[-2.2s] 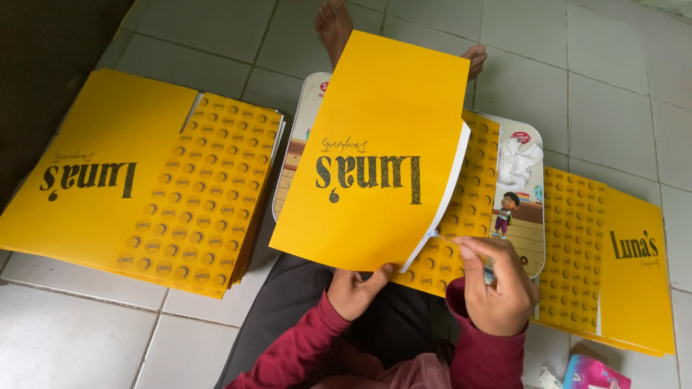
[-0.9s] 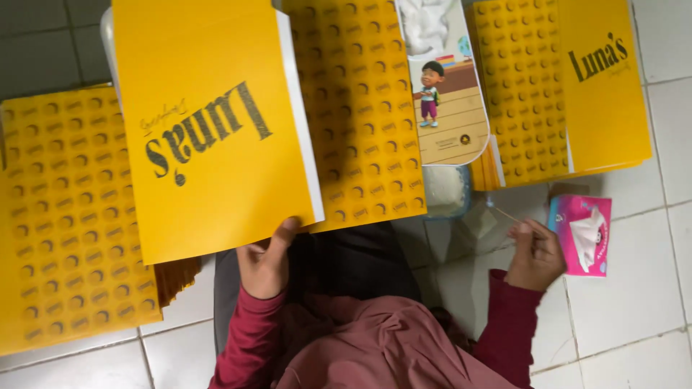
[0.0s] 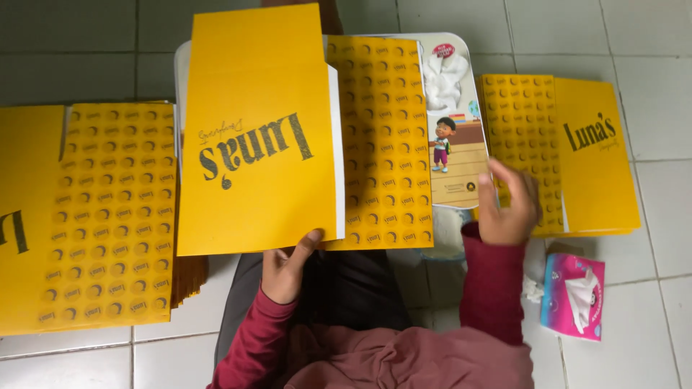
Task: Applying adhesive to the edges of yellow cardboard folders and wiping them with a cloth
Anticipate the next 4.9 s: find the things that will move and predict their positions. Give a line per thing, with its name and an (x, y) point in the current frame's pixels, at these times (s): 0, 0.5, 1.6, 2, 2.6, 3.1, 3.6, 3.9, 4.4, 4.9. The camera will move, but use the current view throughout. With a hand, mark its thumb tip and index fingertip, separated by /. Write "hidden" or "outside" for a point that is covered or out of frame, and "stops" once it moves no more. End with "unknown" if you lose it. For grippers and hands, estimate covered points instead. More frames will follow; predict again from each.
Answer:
yellow Luna's cardboard folder: (305, 138) (290, 145) (276, 130) (279, 131) (275, 128) (278, 126) (273, 127) (276, 126) (283, 133) (278, 135)
crumpled white wiping tissue: (444, 78) (506, 133) (323, 215) (333, 240) (318, 219) (323, 234) (322, 240) (324, 246) (365, 249) (455, 118)
left hand: (319, 235)/(309, 212) (314, 229)/(317, 213) (314, 227)/(312, 209) (318, 226)/(314, 208) (312, 224)/(310, 204) (313, 226)/(312, 207) (310, 222)/(314, 210) (309, 227)/(320, 214) (315, 228)/(322, 236) (306, 229)/(313, 210)
right hand: (485, 175)/(493, 161) (534, 119)/(541, 120) (321, 198)/(309, 183) (328, 227)/(331, 199) (318, 200)/(323, 174) (321, 210)/(334, 184) (320, 216)/(335, 188) (319, 226)/(343, 197) (363, 228)/(407, 190) (481, 100)/(486, 84)

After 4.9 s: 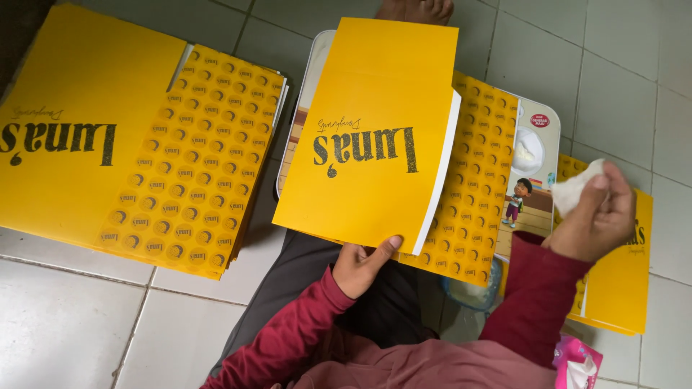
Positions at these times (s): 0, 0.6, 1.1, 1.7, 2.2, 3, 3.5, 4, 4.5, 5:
yellow Luna's cardboard folder: (398, 146) (399, 153) (402, 154) (404, 153) (403, 155) (399, 145) (403, 157) (394, 153) (404, 150) (412, 164)
crumpled white wiping tissue: (575, 189) (518, 147) (544, 147) (528, 146) (529, 152) stops
left hand: (396, 241)/(401, 224) (389, 245)/(379, 255) (398, 232)/(401, 226) (398, 237)/(363, 264) (397, 238)/(390, 251) (384, 241)/(384, 219) (385, 239)/(384, 221) (385, 234)/(378, 216) (391, 209)/(390, 205) (397, 226)/(395, 205)
right hand: (600, 181)/(607, 169) (511, 150)/(512, 148) (568, 158)/(579, 137) (536, 151)/(541, 144) (593, 219)/(603, 210) (467, 274)/(466, 250) (434, 274)/(462, 245) (442, 275)/(461, 247) (473, 281)/(464, 252) (446, 276)/(472, 249)

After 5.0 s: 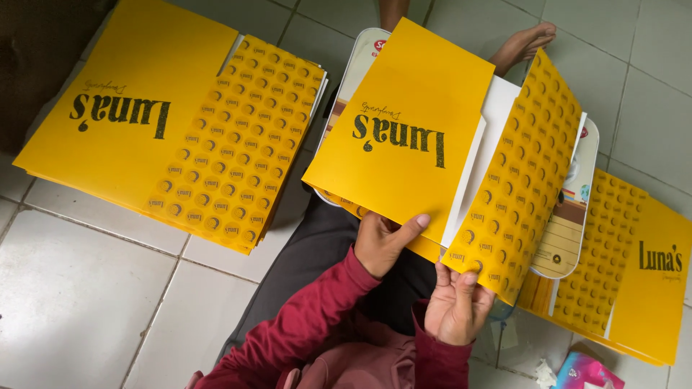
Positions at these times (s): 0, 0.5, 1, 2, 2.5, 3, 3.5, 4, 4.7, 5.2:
yellow Luna's cardboard folder: (446, 160) (445, 157) (442, 152) stops
left hand: (426, 218)/(425, 198) (426, 227)/(420, 201) (424, 228)/(423, 206) (430, 238)/(430, 220) (430, 236)/(426, 210) (433, 235)/(427, 205) (435, 237)/(425, 204) (417, 294)/(423, 281) (461, 157)/(467, 142) (458, 159)/(464, 134)
right hand: (469, 274)/(498, 251) (462, 266)/(490, 245) (459, 264)/(486, 242) (457, 259)/(460, 241) (448, 256)/(456, 256) (452, 239)/(439, 238) (452, 235)/(440, 237) (450, 240)/(447, 239) (452, 238)/(445, 240) (450, 238)/(442, 243)

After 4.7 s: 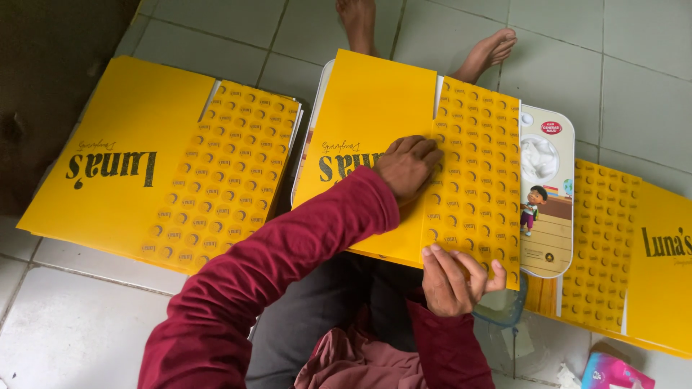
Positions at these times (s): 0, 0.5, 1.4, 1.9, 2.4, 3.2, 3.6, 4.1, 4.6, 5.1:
yellow Luna's cardboard folder: (413, 164) (412, 164) (414, 170) (410, 172) (410, 172) (404, 172) (401, 171) (396, 167) stops
left hand: (437, 169)/(442, 153) (435, 171)/(437, 146) (434, 110)/(432, 115) (425, 129)/(429, 127) (430, 131)/(434, 125) (402, 121)/(410, 124) (407, 122)/(417, 129) (416, 238)/(419, 198) (409, 253)/(400, 190) (413, 267)/(403, 197)
right hand: (431, 250)/(425, 253) (429, 250)/(423, 256) (429, 259)/(424, 259) (429, 263)/(423, 263) (429, 267)/(423, 265) (431, 266)/(426, 263) (428, 269)/(423, 263) (414, 255)/(410, 259) (409, 254)/(409, 255) (470, 209)/(473, 188)

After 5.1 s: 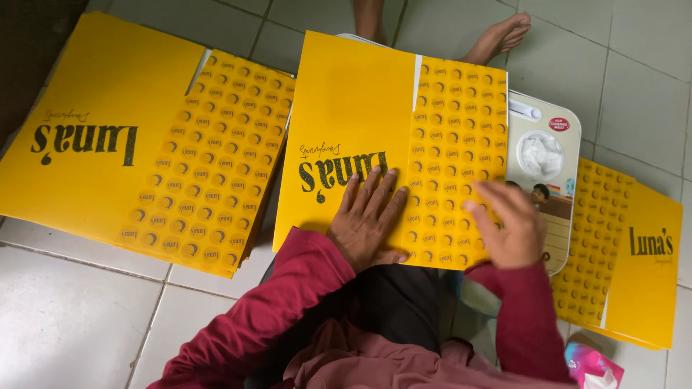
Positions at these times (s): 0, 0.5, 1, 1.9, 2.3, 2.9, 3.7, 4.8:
left hand: (410, 264)/(404, 190) (410, 261)/(404, 189) (411, 259)/(406, 187) (413, 261)/(407, 186) (413, 260)/(402, 184) (414, 263)/(408, 188) (402, 257)/(415, 181) (416, 210)/(422, 160)
right hand: (473, 207)/(478, 186) (495, 101)/(504, 93) (498, 84)/(504, 78) (502, 81)/(510, 92) (507, 82)/(512, 93) (505, 85)/(513, 94) (510, 86)/(518, 93) (501, 98)/(520, 115)

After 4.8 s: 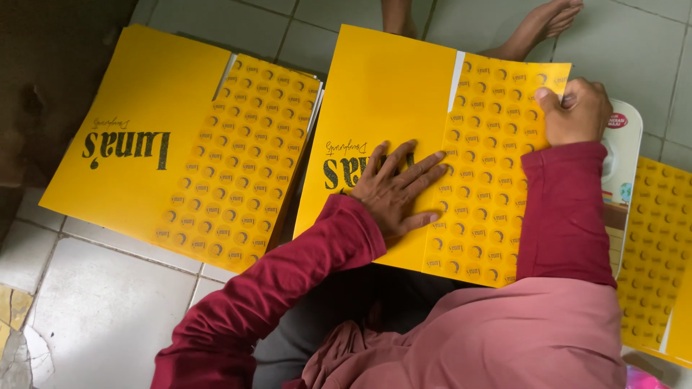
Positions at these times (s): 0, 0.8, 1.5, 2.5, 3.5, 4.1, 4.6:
yellow Luna's cardboard folder: (432, 158) (429, 159) (427, 157) (428, 164) (426, 158) (424, 141) (420, 127)
crumpled white wiping tissue: (599, 160) (599, 160) (599, 160) (599, 160) (492, 188) (443, 184) (432, 209)
left hand: (438, 216)/(446, 163) (438, 222)/(444, 167) (438, 220)/(440, 169) (436, 221)/(436, 173) (436, 180)/(441, 153) (437, 160)/(439, 133) (433, 148)/(437, 119)
right hand: (542, 91)/(563, 109) (536, 91)/(557, 106) (534, 91)/(555, 107) (410, 282)/(418, 252) (509, 196)/(504, 190) (458, 198)/(444, 186) (429, 244)/(424, 225)

